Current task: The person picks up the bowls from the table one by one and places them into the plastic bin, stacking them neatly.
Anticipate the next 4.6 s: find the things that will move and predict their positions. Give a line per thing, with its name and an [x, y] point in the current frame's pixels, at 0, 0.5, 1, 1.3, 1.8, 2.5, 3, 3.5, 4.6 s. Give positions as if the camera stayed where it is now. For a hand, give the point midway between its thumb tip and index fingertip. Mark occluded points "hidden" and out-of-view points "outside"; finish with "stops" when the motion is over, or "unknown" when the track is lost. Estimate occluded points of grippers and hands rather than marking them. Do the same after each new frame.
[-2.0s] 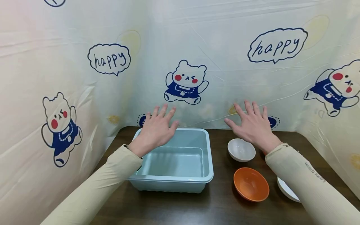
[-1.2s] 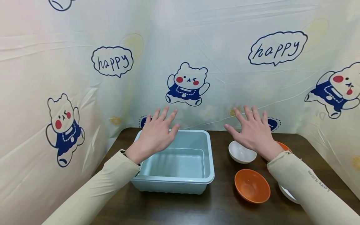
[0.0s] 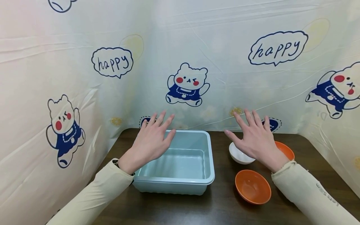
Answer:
left hand: [169, 124] [165, 126] [158, 128] [152, 128] [142, 129] [131, 136] [125, 143] [124, 148] [127, 151]

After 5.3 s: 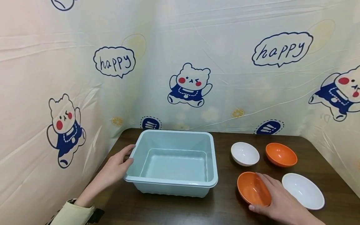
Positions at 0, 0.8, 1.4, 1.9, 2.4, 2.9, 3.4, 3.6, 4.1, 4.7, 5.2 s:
orange plastic bowl: [255, 189] [255, 189] [255, 189] [255, 189] [256, 189] [257, 185] [257, 182] [257, 181] [256, 176] [256, 170] [255, 166]
right hand: [248, 190] [250, 189] [253, 189] [254, 189] [256, 187] [256, 184] [256, 180] [256, 178] [255, 174] [255, 169] [255, 165]

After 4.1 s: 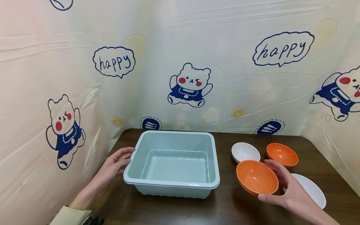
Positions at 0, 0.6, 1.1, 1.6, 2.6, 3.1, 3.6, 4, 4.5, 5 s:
orange plastic bowl: [258, 178] [257, 171] [257, 167] [255, 165] [245, 154] [236, 151] [226, 147] [221, 146] [216, 142] [208, 142]
right hand: [256, 175] [256, 169] [256, 165] [253, 163] [244, 152] [235, 149] [225, 145] [220, 144] [214, 141] [205, 141]

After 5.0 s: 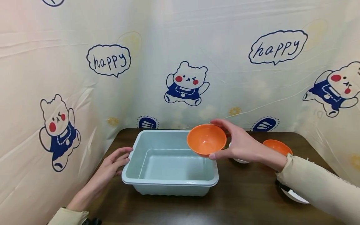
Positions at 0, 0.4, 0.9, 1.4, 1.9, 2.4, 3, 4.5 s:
orange plastic bowl: [207, 140] [196, 139] [186, 139] [177, 139] [170, 141] [163, 140] [158, 143] [154, 152]
right hand: [204, 139] [193, 137] [182, 137] [173, 137] [166, 139] [159, 138] [155, 142] [151, 151]

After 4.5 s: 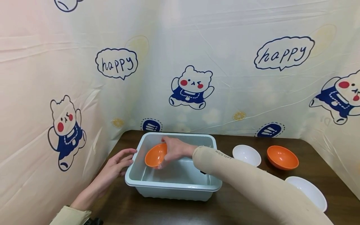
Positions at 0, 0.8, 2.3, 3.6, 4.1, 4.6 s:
orange plastic bowl: [157, 155] [157, 159] [159, 162] stops
right hand: [154, 153] [155, 158] [156, 162] stops

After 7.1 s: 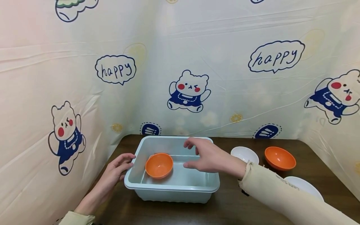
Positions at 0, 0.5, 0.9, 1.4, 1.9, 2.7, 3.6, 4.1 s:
right hand: [178, 157] [191, 159] [204, 161] [215, 165] [225, 169] [239, 177] [264, 180] [278, 181]

